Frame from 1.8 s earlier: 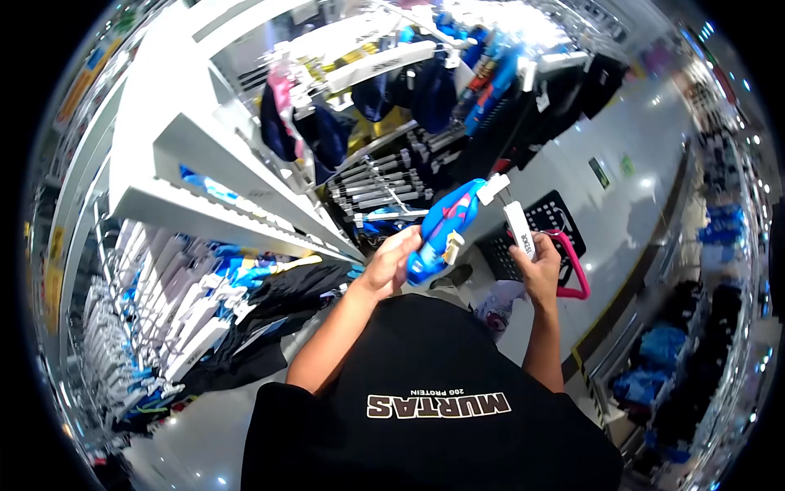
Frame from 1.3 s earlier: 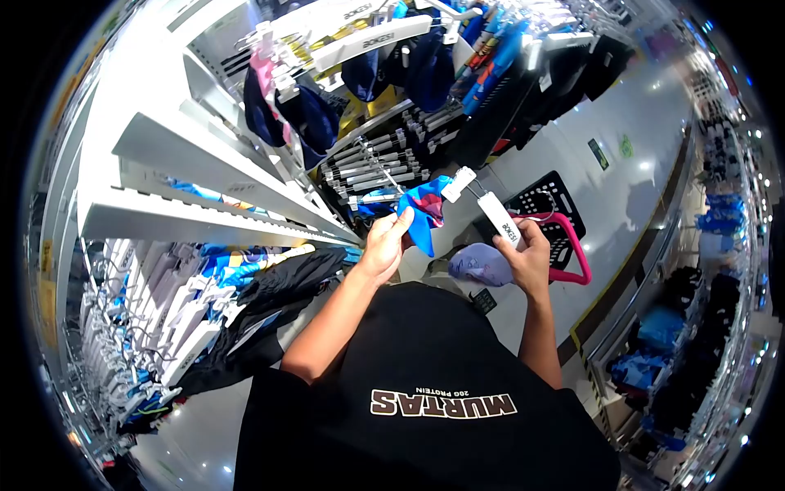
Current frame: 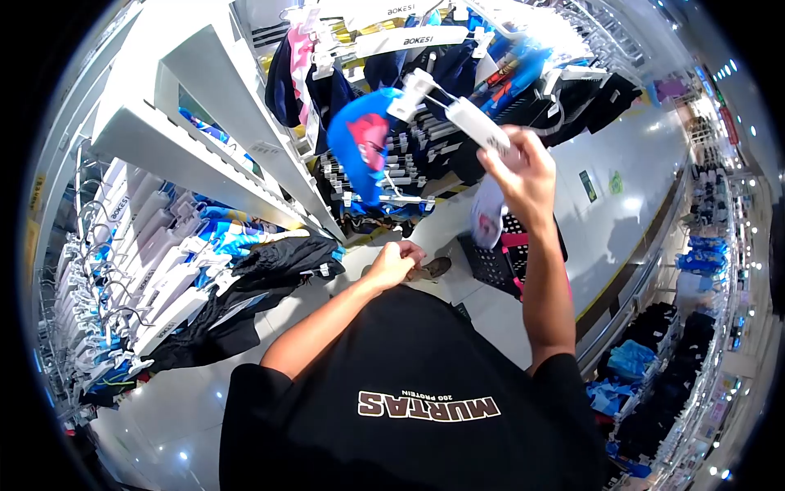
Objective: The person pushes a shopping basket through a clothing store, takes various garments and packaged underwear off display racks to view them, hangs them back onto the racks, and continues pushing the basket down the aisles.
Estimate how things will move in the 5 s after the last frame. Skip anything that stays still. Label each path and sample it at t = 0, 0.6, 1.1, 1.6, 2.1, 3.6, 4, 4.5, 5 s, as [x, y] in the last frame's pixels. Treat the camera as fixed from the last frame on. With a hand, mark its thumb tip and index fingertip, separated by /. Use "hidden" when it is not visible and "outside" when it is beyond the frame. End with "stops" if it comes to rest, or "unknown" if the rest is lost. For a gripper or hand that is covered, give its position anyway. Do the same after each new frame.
white hanger with blue and lilac swim caps: [456, 129] [413, 80] [448, 82] stops
black striped swim trunks on hanger: [570, 104] [570, 104] [570, 104] [570, 104] [570, 104] [605, 126] [584, 114] [591, 102] [614, 86]
black shopping basket with pink handle: [503, 255] [503, 255] [503, 255] [546, 238] [563, 232] [637, 205] [635, 192] [641, 147] [641, 147]
left hand: [423, 254]/[423, 258] [414, 251]/[414, 254] [414, 253]/[413, 257] [424, 259]/[423, 263] [425, 263]/[424, 268] [529, 167]/[520, 172] [513, 159]/[506, 161] [525, 147]/[510, 151] [533, 159]/[521, 155]
right hand: [483, 153]/[499, 145] [453, 95]/[462, 60] [569, 214]/[572, 215] [563, 256]/[559, 265] [575, 246]/[570, 255] [600, 225]/[603, 229] [605, 220]/[605, 224] [616, 180]/[618, 179] [587, 82]/[595, 66]

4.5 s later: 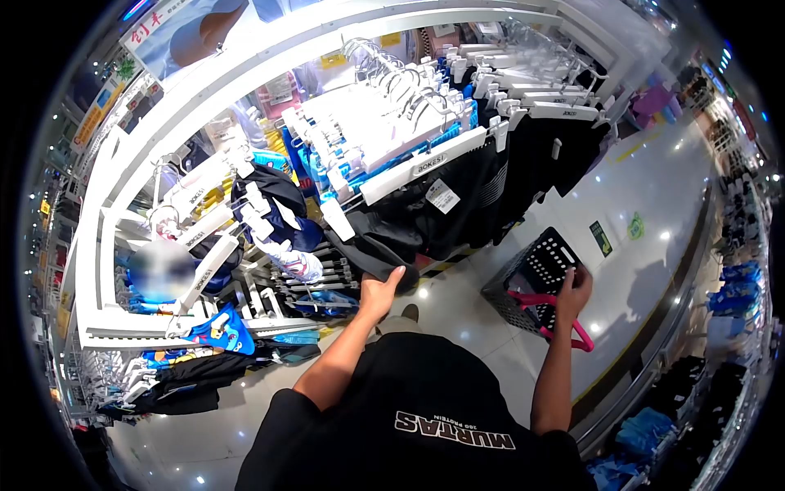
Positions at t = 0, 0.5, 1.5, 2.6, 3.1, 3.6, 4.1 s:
black striped swim trunks on hanger: [423, 215] [399, 218] [492, 272] [579, 317] [566, 310] [452, 264] [377, 237]
left hand: [402, 268]/[393, 270] [418, 277]/[410, 271] [451, 304]/[451, 294] [500, 308]/[499, 304] [467, 254]/[471, 265] [453, 273]/[452, 273] [419, 281]/[418, 281]
right hand: [571, 270]/[578, 266] [436, 172]/[437, 142] [587, 261]/[608, 259] [668, 270]/[655, 268] [659, 261]/[650, 266] [493, 160]/[511, 154] [417, 183]/[427, 151]

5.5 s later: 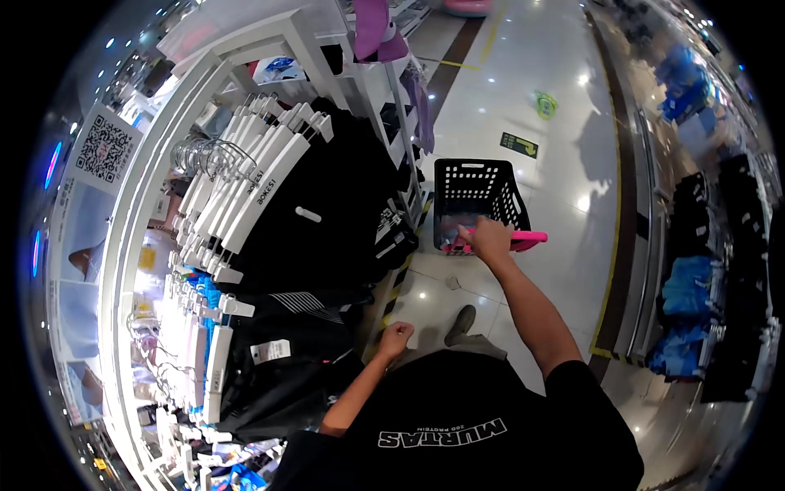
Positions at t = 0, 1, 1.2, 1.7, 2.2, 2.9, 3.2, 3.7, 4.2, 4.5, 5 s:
plain black shorts on hanger: [313, 215] [313, 215] [313, 215] [306, 219] [416, 201] [450, 214] [435, 211] [427, 217] [384, 228] [325, 234] [309, 243]
black shopping basket with pink handle: [478, 206] [451, 194] stops
left hand: [413, 328]/[411, 329] [398, 314]/[397, 313] [392, 306]/[393, 305] [366, 318]/[368, 316] [368, 275]/[360, 271] [358, 282]/[372, 278] [360, 291]/[365, 284] [353, 296]/[364, 289] [378, 313]/[382, 305] [371, 311]/[378, 311] [375, 310]/[367, 326]
right hand: [461, 230]/[481, 229] [390, 149]/[395, 130] [292, 182]/[285, 148] [280, 168]/[273, 148] [405, 160]/[421, 137] [495, 177]/[515, 177] [478, 172]/[493, 174] [471, 178]/[486, 176] [383, 186]/[389, 154] [291, 189]/[272, 162] [274, 203]/[252, 184]

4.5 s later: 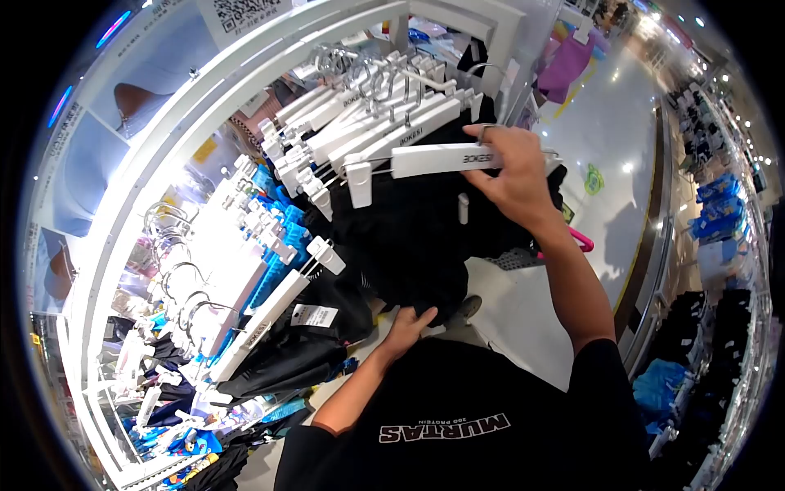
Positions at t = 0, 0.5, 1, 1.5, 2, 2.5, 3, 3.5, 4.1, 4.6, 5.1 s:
plain black shorts on hanger: [435, 221] [406, 221] [418, 214] stops
black shopping basket with pink handle: [519, 230] [519, 230] [519, 230] [541, 212] [561, 204] [568, 200] [575, 184] [578, 169] [579, 153] [585, 138] [584, 122]
left hand: [437, 311]/[438, 313] [426, 310]/[411, 322] [409, 308]/[402, 306] [468, 299]/[465, 298] [560, 230]/[566, 217] [568, 218]/[574, 203] [591, 219]/[599, 198] [580, 213]/[576, 211] [551, 119]/[530, 104] [547, 95]/[540, 95] [543, 113]/[530, 110]
right hand: [471, 169]/[471, 133] [427, 169]/[420, 137] [516, 198]/[527, 174] [563, 236]/[571, 239] [565, 228]/[572, 228] [570, 215]/[571, 216] [575, 196]/[576, 201] [587, 170]/[591, 174] [604, 156]/[608, 160] [610, 145]/[615, 148] [610, 131]/[613, 133]

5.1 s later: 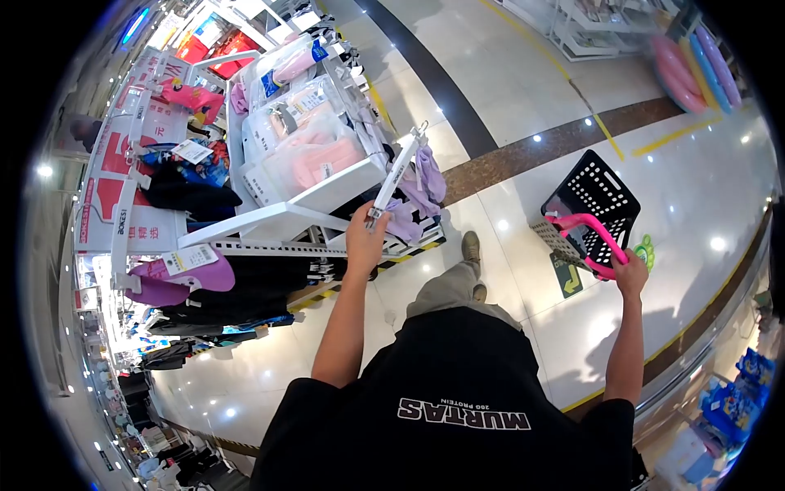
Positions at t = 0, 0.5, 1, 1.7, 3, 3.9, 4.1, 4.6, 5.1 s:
black shopping basket with pink handle: [586, 211] [580, 176] [579, 140] [568, 73] [451, 9] outside outside [351, 11] [327, 16]
left hand: [388, 215]/[376, 203] [364, 162]/[356, 152] [388, 95]/[377, 87] [534, 58]/[526, 55] [472, 3]/[468, 5] outside outside [382, 4]/[379, 5] outside/[354, 4]
right hand: [615, 253]/[622, 258] [613, 200]/[623, 207] [637, 191]/[646, 192] [627, 103]/[632, 103] [510, 6]/[509, 2] outside outside outside [359, 3]/[355, 1]

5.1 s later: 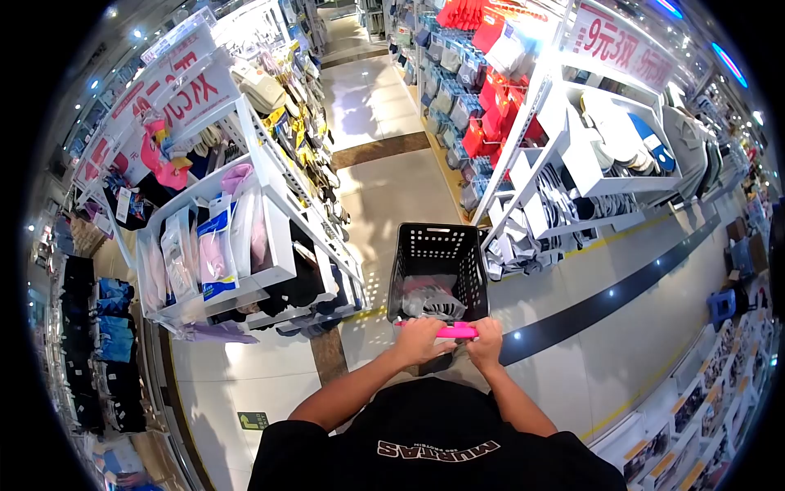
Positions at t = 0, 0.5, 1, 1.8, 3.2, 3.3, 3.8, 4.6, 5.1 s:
black shopping basket with pink handle: [438, 276] [476, 230] [476, 206] [474, 197] [408, 134] [406, 128] [405, 93] [403, 73] [404, 59]
left hand: [453, 342]/[444, 330] [456, 263]/[449, 266] [462, 228]/[456, 235] [458, 217]/[453, 223] [444, 155]/[436, 150] [441, 148]/[432, 144] [421, 111]/[413, 111] [407, 83]/[400, 82] [400, 71]/[400, 70]
right hand: [465, 332]/[469, 327] [474, 288]/[476, 277] [483, 250]/[482, 242] [483, 239]/[483, 230] [455, 150]/[456, 147] [451, 143]/[453, 139] [432, 109]/[432, 105] [425, 100]/[429, 91] [481, 132]/[488, 134]

